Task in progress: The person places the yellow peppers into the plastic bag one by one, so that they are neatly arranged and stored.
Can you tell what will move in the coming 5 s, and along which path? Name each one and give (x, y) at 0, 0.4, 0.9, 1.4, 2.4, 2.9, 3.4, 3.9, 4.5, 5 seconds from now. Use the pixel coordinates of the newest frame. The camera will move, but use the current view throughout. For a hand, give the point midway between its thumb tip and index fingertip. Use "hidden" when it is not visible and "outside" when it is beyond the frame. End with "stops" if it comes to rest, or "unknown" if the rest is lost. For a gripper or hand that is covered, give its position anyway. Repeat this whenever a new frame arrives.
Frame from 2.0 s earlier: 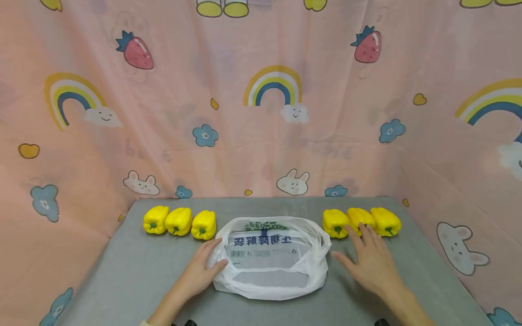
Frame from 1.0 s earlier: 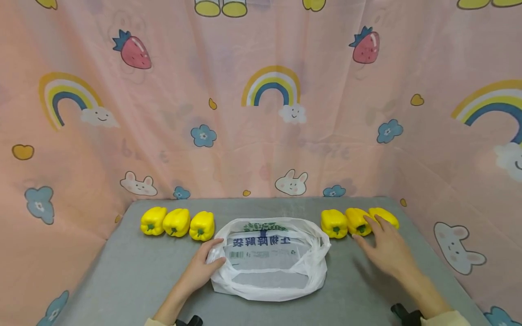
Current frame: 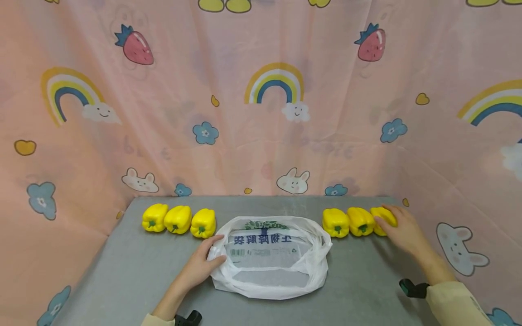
yellow bell pepper: (384, 220) (384, 220) (384, 222) (389, 219) (373, 207) (355, 209) (337, 215) (321, 218) (303, 222) (290, 221)
right hand: (384, 210) (388, 210) (387, 214) (394, 211) (379, 202) (361, 205) (343, 211) (326, 215) (308, 219) (294, 218)

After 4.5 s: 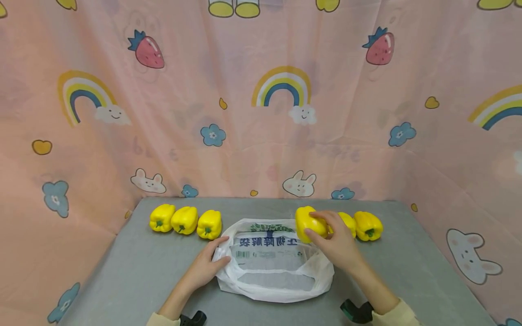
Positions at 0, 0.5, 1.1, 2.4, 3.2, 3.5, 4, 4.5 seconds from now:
yellow bell pepper: (310, 225) (297, 223) (279, 226) (252, 238) (247, 238) stops
right hand: (314, 222) (300, 220) (281, 221) (257, 231) (252, 230) (254, 231) (264, 228) (277, 224)

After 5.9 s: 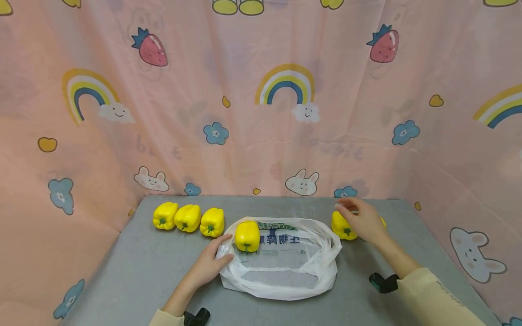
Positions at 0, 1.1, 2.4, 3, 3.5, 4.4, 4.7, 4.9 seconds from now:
yellow bell pepper: (382, 223) (382, 223) (370, 226) (374, 227) (372, 221) (346, 212) (334, 212) (326, 213)
right hand: (344, 202) (376, 206) (375, 216) (382, 217) (381, 211) (354, 202) (343, 203) (333, 204)

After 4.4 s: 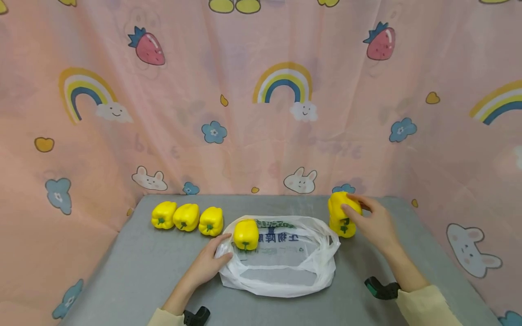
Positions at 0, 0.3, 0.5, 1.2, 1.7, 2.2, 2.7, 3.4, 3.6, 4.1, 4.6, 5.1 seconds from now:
yellow bell pepper: (344, 209) (332, 209) (324, 211) (297, 215) (282, 225) (273, 233) stops
right hand: (352, 200) (341, 200) (332, 202) (304, 207) (287, 216) (277, 222) (274, 221) (282, 226) (285, 224) (301, 215) (321, 206) (340, 202)

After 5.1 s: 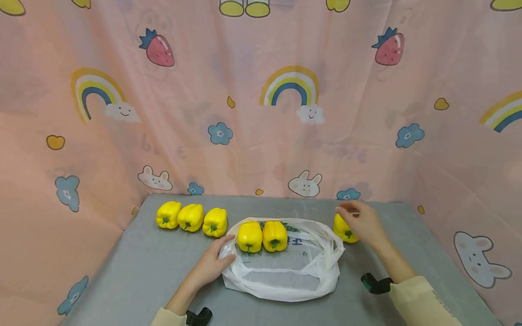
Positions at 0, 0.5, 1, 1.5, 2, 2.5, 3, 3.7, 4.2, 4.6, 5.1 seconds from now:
yellow bell pepper: (345, 228) (345, 228) (346, 227) (347, 227) (348, 224) (349, 219) (345, 215) (325, 221) (310, 228) (304, 235) (301, 236)
right hand: (345, 206) (352, 212) (350, 217) (350, 219) (352, 215) (354, 208) (351, 207) (330, 215) (314, 223) (307, 228) (305, 228)

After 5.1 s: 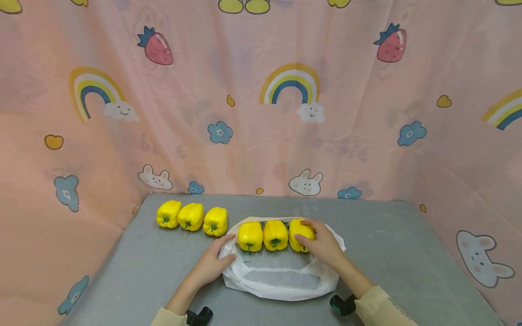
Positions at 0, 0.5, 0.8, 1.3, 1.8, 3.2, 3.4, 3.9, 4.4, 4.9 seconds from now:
right hand: (306, 227) (305, 227) (310, 226) (324, 225) (337, 227) (331, 240) stops

